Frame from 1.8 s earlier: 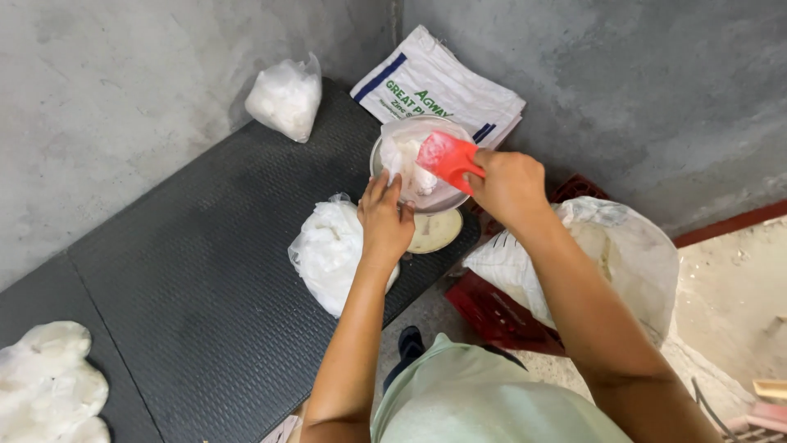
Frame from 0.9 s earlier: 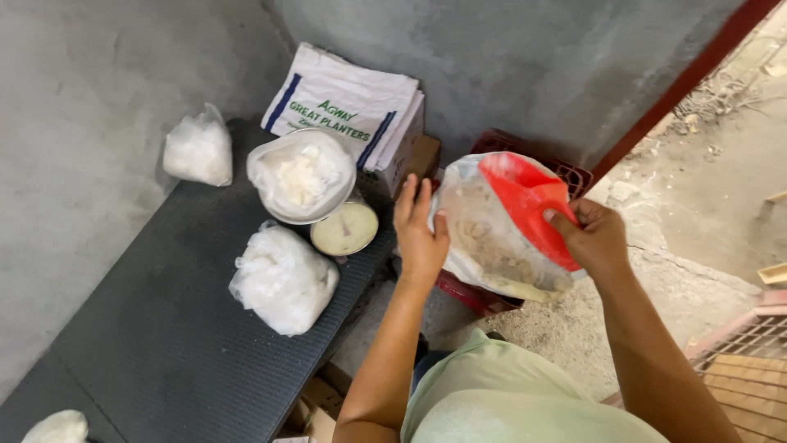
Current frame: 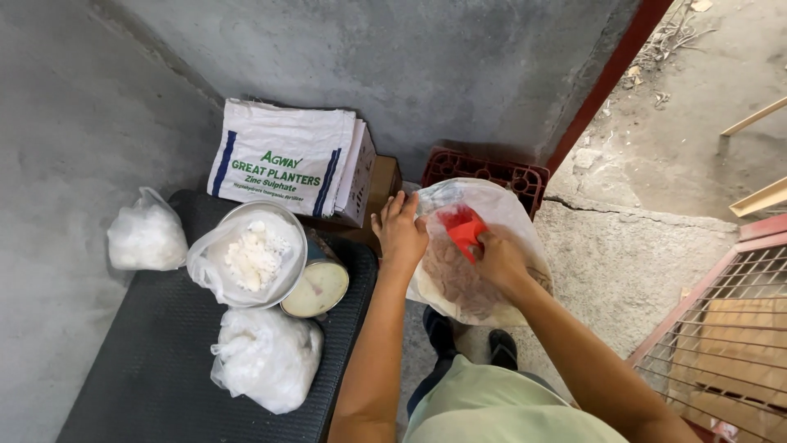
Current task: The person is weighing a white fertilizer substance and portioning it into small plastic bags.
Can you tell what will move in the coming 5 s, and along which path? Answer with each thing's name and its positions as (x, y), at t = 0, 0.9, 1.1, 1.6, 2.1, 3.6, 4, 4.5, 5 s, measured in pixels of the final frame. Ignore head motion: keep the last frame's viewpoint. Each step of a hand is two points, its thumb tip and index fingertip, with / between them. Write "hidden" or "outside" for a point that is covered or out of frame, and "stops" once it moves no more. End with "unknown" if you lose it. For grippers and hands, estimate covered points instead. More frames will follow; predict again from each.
red plastic scoop: (465, 231) (456, 237) (463, 239) (466, 242) (471, 256) (270, 297) (421, 263) (494, 254) (462, 253)
left hand: (423, 221)/(415, 196) (421, 226)/(413, 198) (417, 231)/(408, 201) (421, 230)/(411, 201) (412, 253)/(397, 227) (291, 317)/(274, 297) (403, 293)/(389, 269) (438, 288)/(412, 260) (443, 292)/(416, 262)
right hand: (474, 247)/(479, 242) (469, 257)/(473, 249) (477, 258)/(483, 254) (483, 255)/(485, 244) (500, 257)/(503, 249) (318, 279)/(335, 268) (455, 256)/(467, 250) (509, 258)/(519, 250) (473, 263)/(484, 253)

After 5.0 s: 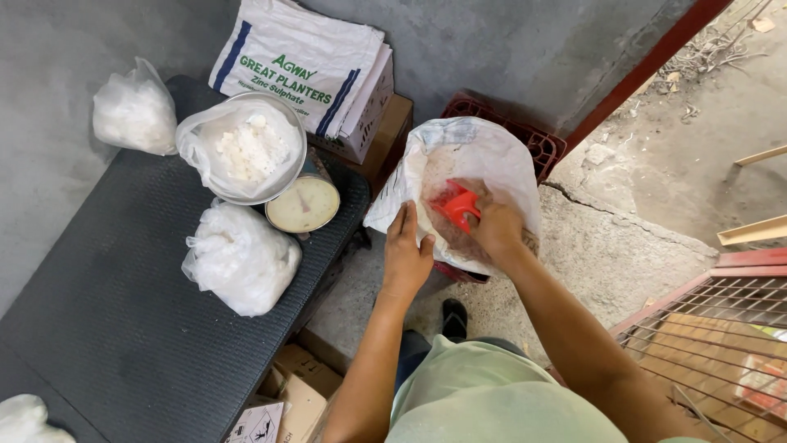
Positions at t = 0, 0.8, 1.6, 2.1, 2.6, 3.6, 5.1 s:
red plastic scoop: (457, 204) (369, 218) (238, 209) (450, 210) (316, 186) stops
small plastic bag of white fertilizer: (242, 148) (242, 148) (242, 148) (242, 148) (242, 148) (199, 166) (249, 94)
left hand: (431, 237)/(410, 202) (346, 207)/(318, 177) (306, 232)/(289, 206) (418, 218)/(407, 190) (348, 223)/(328, 198) (104, 178)/(80, 149) (150, 109)/(153, 84)
right hand: (466, 218)/(480, 210) (430, 201)/(443, 187) (344, 181)/(361, 170) (478, 204)/(491, 200) (390, 185)/(397, 174) (177, 93)/(178, 78) (224, 173)/(221, 166)

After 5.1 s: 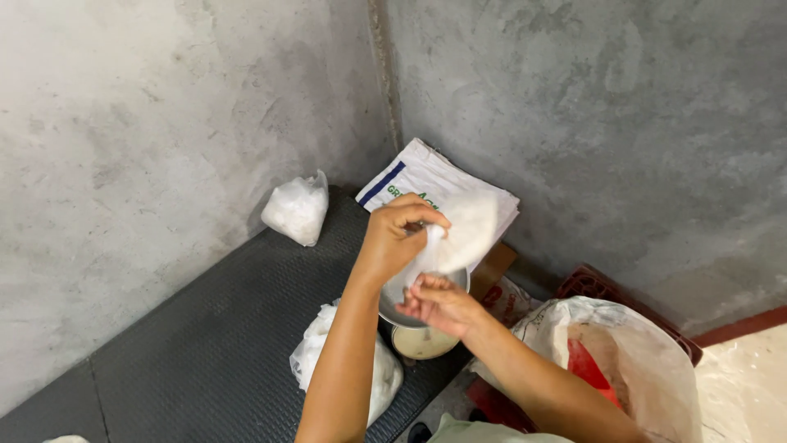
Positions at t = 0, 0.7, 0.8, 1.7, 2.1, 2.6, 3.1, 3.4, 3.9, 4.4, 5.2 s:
small plastic bag of white fertilizer: (460, 233) (424, 263) (423, 262) (413, 264) (413, 264) (414, 264) (426, 276) (426, 276) (426, 276) (426, 276) (415, 264)
left hand: (422, 234)/(444, 222) (406, 250)/(414, 243) (403, 250)/(410, 245) (415, 273)/(410, 268) (408, 271)/(407, 268) (407, 277)/(402, 266) (414, 289)/(384, 248) (395, 291)/(362, 258) (427, 371)/(394, 338) (454, 380)/(418, 345) (413, 293)/(409, 271)
right hand: (416, 289)/(415, 282) (432, 254)/(439, 234) (424, 266)/(432, 251) (421, 268)/(424, 263) (419, 271)/(421, 268) (414, 266)/(419, 266) (437, 269)/(446, 260) (478, 297)/(487, 284) (546, 397)/(553, 382) (549, 395)/(554, 378) (431, 285)/(416, 258)

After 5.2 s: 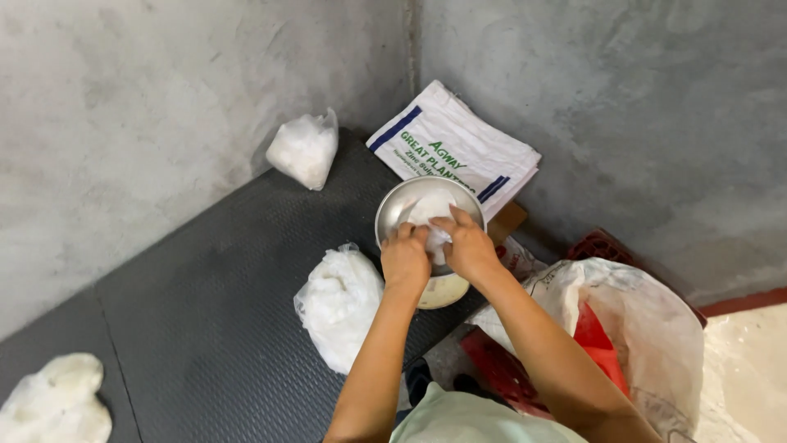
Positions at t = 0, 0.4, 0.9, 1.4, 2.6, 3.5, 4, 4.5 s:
small plastic bag of white fertilizer: (432, 224) (424, 261) (269, 401) outside (98, 400) (122, 378) stops
empty clear plastic bag: hidden hidden hidden hidden hidden hidden (324, 373) (347, 341)
left hand: (427, 253)/(424, 231) (404, 266)/(400, 260) outside outside (47, 438)/(26, 431) outside/(115, 440) (321, 374)/(314, 351) (341, 338)/(338, 320)
right hand: (447, 248)/(434, 218) (431, 252)/(426, 237) (262, 409)/(254, 396) outside (77, 414)/(57, 402) outside/(137, 432) (328, 386)/(322, 351) (350, 360)/(343, 323)

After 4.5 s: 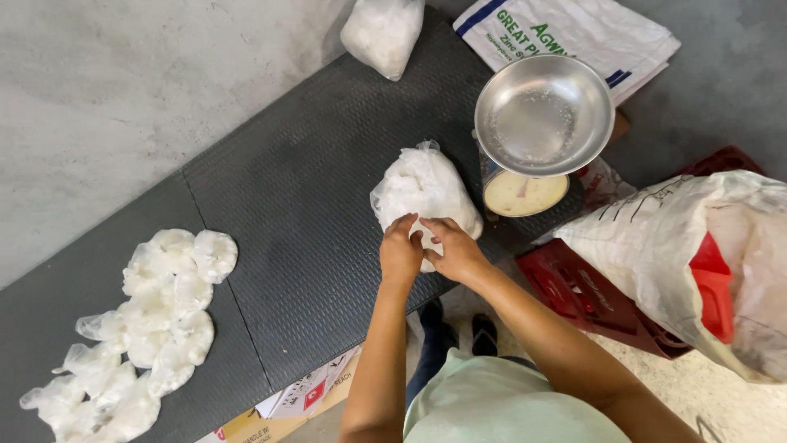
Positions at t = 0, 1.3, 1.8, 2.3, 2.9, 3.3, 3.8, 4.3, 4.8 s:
empty clear plastic bag: (424, 236) (429, 224) (492, 238) (521, 278) (464, 294) (494, 295) (592, 207) (565, 138) (538, 125)
left hand: (417, 233)/(415, 215) (365, 200)/(366, 203) (423, 221)/(427, 227) (498, 254)/(499, 258) (429, 282)/(433, 278) (472, 305)/(468, 283) (549, 209)/(551, 192) (538, 124)/(533, 120) (513, 150)/(514, 109)
right hand: (428, 253)/(422, 218) (464, 223)/(461, 216) (553, 255)/(556, 242) (529, 285)/(530, 263) (488, 316)/(488, 294) (541, 281)/(536, 270) (621, 225)/(622, 200) (617, 153)/(594, 127) (583, 125)/(559, 108)

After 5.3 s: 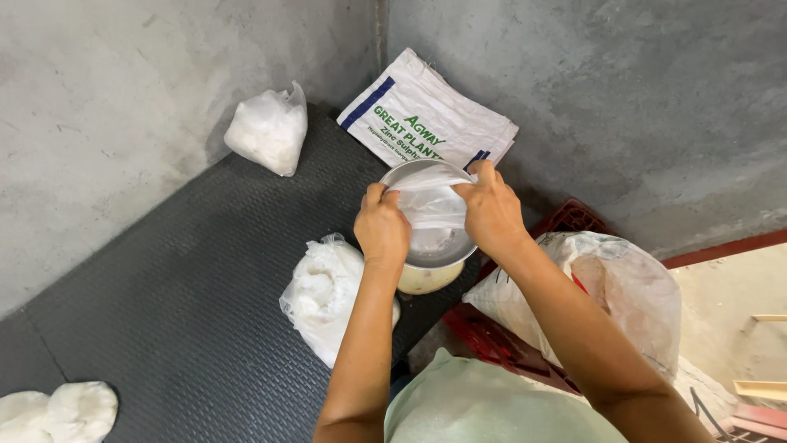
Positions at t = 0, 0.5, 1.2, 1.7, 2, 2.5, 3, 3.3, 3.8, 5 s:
red plastic scoop: (579, 284) (579, 284) (579, 284) (579, 284) (579, 284) (579, 284) (579, 284) (579, 284) (579, 284) (584, 319)
empty clear plastic bag: (432, 201) (439, 215) (445, 220) (455, 210) (457, 219) (476, 246) (467, 241) (464, 236) (515, 253) (515, 253)
left hand: (395, 206)/(396, 196) (401, 223)/(405, 209) (416, 240)/(416, 216) (423, 238)/(429, 216) (433, 246)/(439, 230) (440, 236)/(448, 219) (434, 236)/(434, 210) (428, 223)/(425, 198) (607, 328)/(616, 304) (564, 303)/(561, 288)
right hand: (476, 204)/(452, 185) (474, 214)/(453, 203) (446, 238)/(438, 209) (438, 238)/(432, 232) (460, 249)/(454, 251) (560, 283)/(547, 274) (594, 335)/(583, 326) (611, 350)/(601, 340) (668, 360)/(658, 346) (602, 338)/(612, 335)

